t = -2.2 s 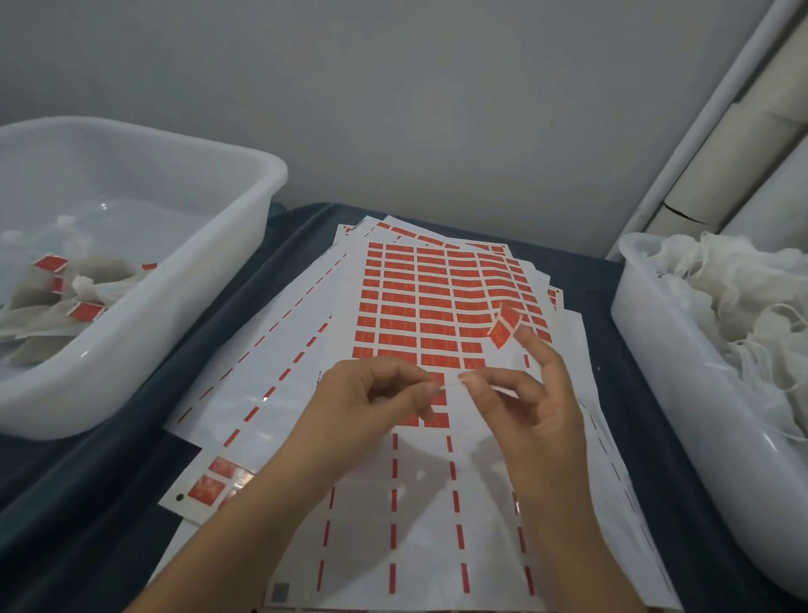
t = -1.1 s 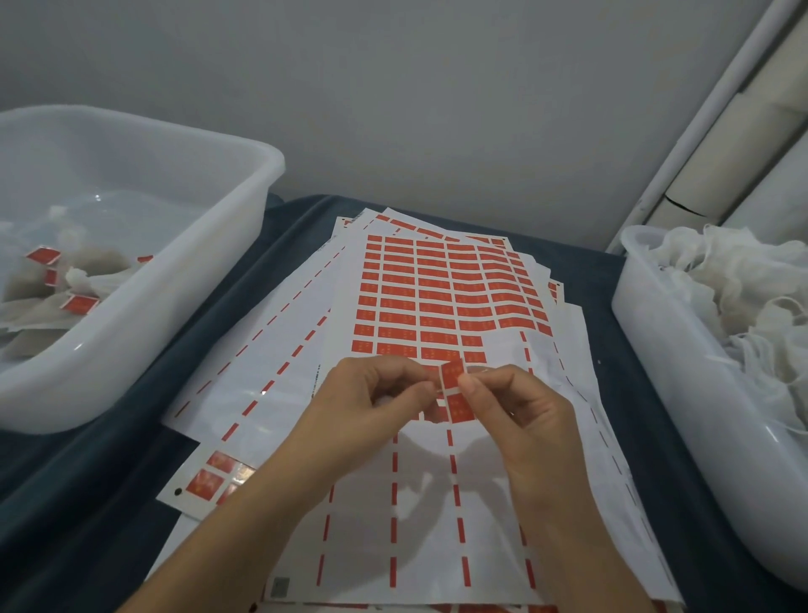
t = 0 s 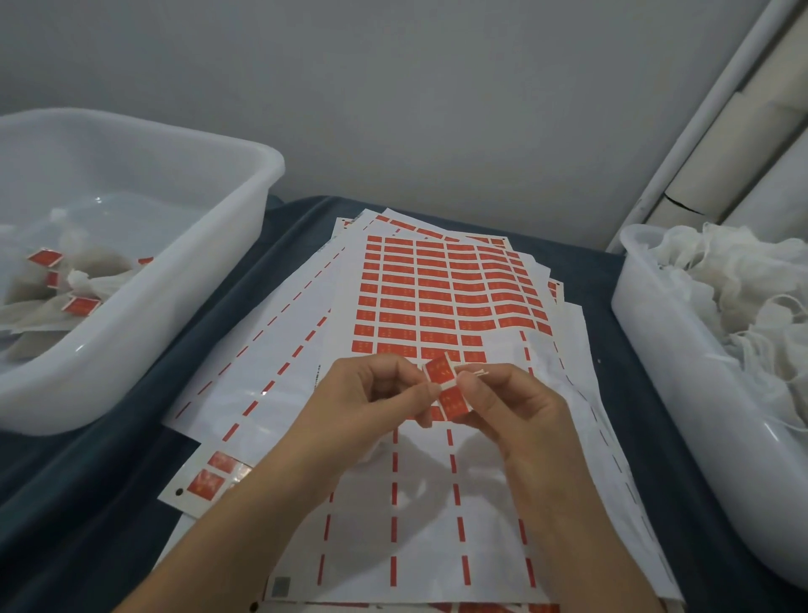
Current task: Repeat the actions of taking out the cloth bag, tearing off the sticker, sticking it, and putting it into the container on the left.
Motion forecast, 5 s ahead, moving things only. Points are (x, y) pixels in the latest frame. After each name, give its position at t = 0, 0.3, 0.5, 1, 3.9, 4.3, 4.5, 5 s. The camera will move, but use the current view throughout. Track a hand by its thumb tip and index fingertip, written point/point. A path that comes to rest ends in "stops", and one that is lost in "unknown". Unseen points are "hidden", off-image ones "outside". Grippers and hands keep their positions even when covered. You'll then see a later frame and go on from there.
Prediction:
small white drawstring cloth bag: (376, 447) (380, 445) (380, 398) hidden (95, 256) stops
small white drawstring cloth bag: hidden hidden hidden hidden hidden (419, 386) (416, 387) (430, 421)
left hand: (444, 378)/(442, 398) (452, 383)/(457, 381) (464, 380)/(438, 320) (464, 399)/(467, 376) unknown
right hand: (465, 379)/(452, 366) (478, 376)/(466, 370) (483, 373)/(464, 372) (484, 358)/(486, 365) unknown

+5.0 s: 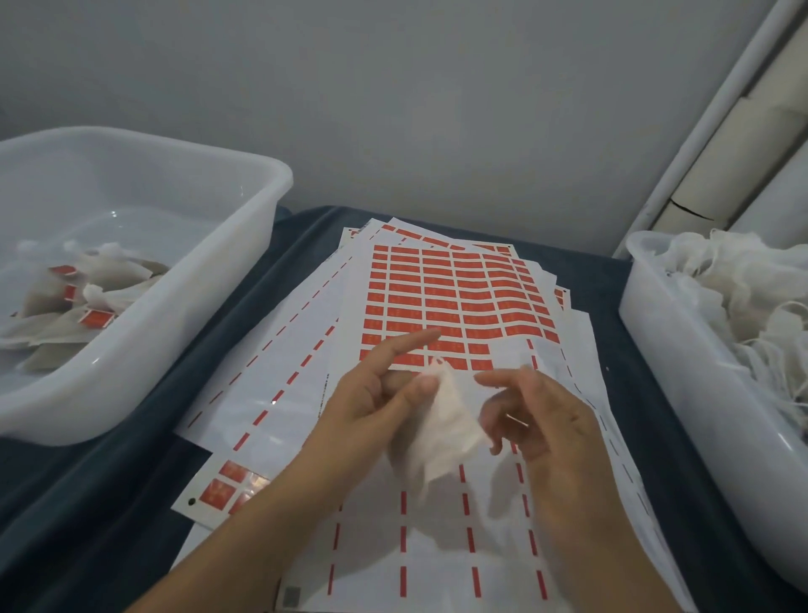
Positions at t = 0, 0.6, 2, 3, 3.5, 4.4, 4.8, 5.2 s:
small white drawstring cloth bag: (438, 430) (427, 465) (415, 378) (479, 453) (455, 434) (461, 456) (460, 447) (445, 453)
left hand: (439, 381)/(447, 331) (464, 371)/(484, 361) (408, 366)/(431, 398) (475, 432)/(479, 429) (458, 420)/(463, 421) (452, 400)/(454, 376) (449, 395)/(472, 382) (457, 379)/(491, 359)
right hand: (506, 380)/(474, 382) (471, 410)/(465, 393) (468, 396)/(472, 397) (470, 412)/(459, 391) (452, 432)/(445, 396) (441, 428)/(425, 405) (459, 408)/(461, 388) (458, 410)/(449, 396)

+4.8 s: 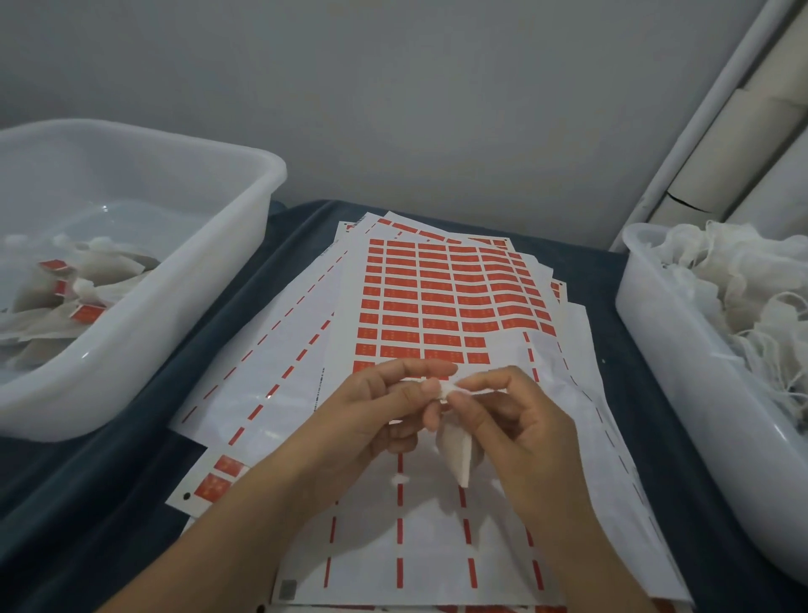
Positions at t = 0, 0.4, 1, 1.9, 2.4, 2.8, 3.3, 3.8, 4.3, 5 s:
small white drawstring cloth bag: (456, 440) (440, 446) (450, 484) (468, 476) (452, 476) (440, 476) (450, 473) (471, 457) (411, 455) (389, 431)
red two-panel sticker: hidden hidden hidden (403, 414) (415, 417) (411, 423) (416, 410) (493, 365) (518, 351) (473, 385)
white sheet of red stickers: (457, 359) (457, 359) (457, 359) (468, 365) (481, 372) (474, 372) (476, 371) (455, 362) stops
left hand: (444, 388)/(468, 375) (451, 371)/(486, 351) (467, 415)/(475, 451) (356, 365)/(358, 369) (405, 421)/(395, 439) (405, 436)/(417, 413) (382, 418)/(373, 430) (513, 446)/(502, 375) (448, 383)/(462, 408) (415, 345)/(419, 344)
right hand: (454, 401)/(457, 381) (453, 403)/(445, 389) (536, 376)/(509, 372) (475, 387)/(463, 396) (405, 432)/(406, 397) (422, 420)/(402, 404) (432, 393)/(432, 400) (515, 366)/(472, 351) (546, 353)/(520, 334) (488, 386)/(473, 365)

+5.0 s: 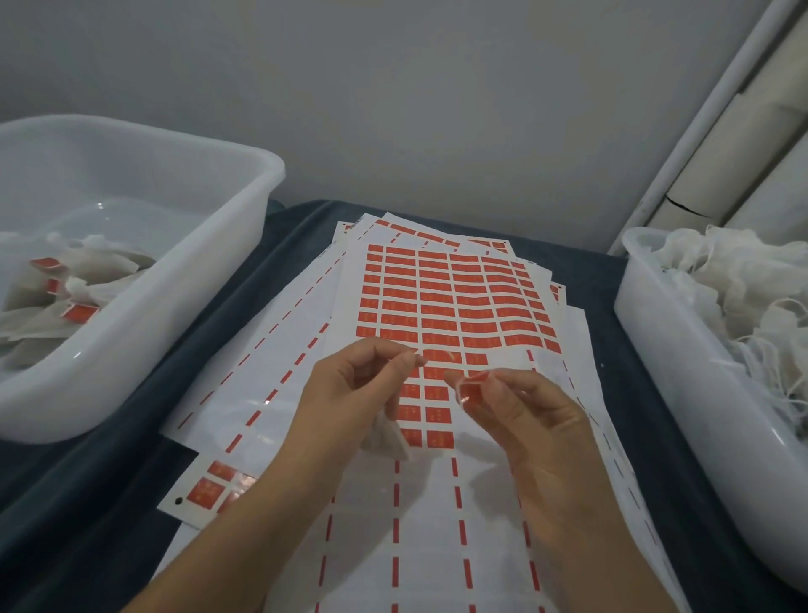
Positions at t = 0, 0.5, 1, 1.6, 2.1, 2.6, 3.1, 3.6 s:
small white drawstring cloth bag: (386, 436) (405, 459) (404, 460) (401, 465) (397, 463) (394, 461) (391, 459) (397, 464)
red two-panel sticker: (472, 389) (458, 399) (468, 392) (462, 396) (460, 393) (465, 396) (460, 382) (460, 381)
left hand: (414, 348)/(418, 347) (450, 393)/(461, 384) (452, 388)/(460, 404) (457, 396)/(459, 404) (472, 407)/(469, 361) (461, 401)/(460, 365) (448, 387)/(461, 375) (449, 387)/(465, 374)
right hand: (487, 391)/(472, 369) (473, 405)/(448, 385) (480, 397)/(465, 389) (469, 393)/(492, 341) (470, 393)/(494, 344) (476, 384)/(507, 333) (511, 362)/(515, 333) (481, 398)/(459, 379)

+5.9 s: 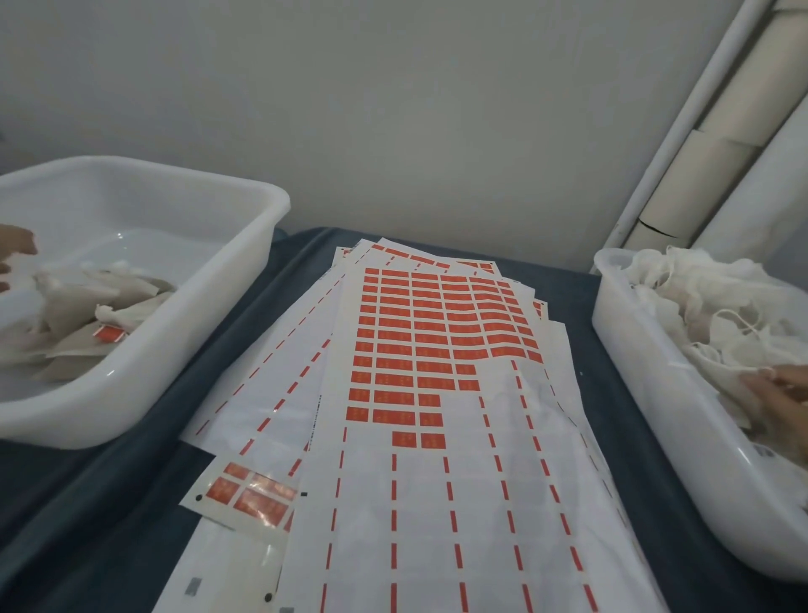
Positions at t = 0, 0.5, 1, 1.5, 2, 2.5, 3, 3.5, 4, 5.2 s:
small white drawstring cloth bag: (732, 382) (662, 387) (566, 395) (425, 407) (423, 413) (413, 371) (448, 414) (452, 433) (437, 415) (453, 410)

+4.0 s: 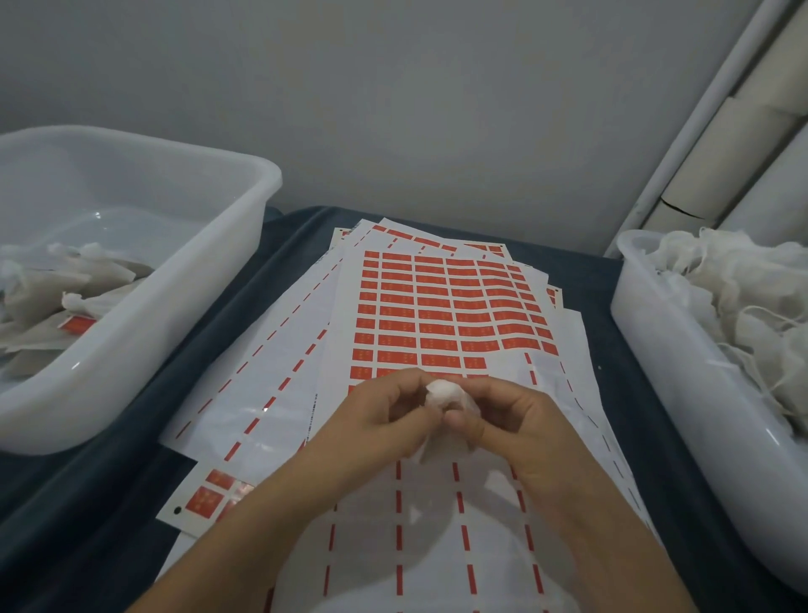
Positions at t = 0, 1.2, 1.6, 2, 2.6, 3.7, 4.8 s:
small white drawstring cloth bag: (444, 423) (462, 417) (460, 408) (443, 436) (452, 457) (475, 432) hidden
red two-panel sticker: (417, 444) (417, 444) (417, 444) (417, 444) (417, 444) (432, 418) (418, 421)
white sheet of red stickers: (449, 367) (449, 367) (449, 367) (449, 367) (449, 367) (453, 383) (435, 388)
left hand: (456, 390)/(461, 391) (477, 409)/(461, 358) (452, 388)/(454, 381) (389, 354)/(393, 350) (391, 343)/(396, 346) (383, 437)/(362, 400) (386, 423)/(359, 395)
right hand: (452, 415)/(439, 382) (470, 387)/(438, 380) (472, 385)/(449, 363) (448, 399)/(439, 359) (474, 382)/(452, 387) (416, 444)/(421, 412) (417, 437)/(414, 418)

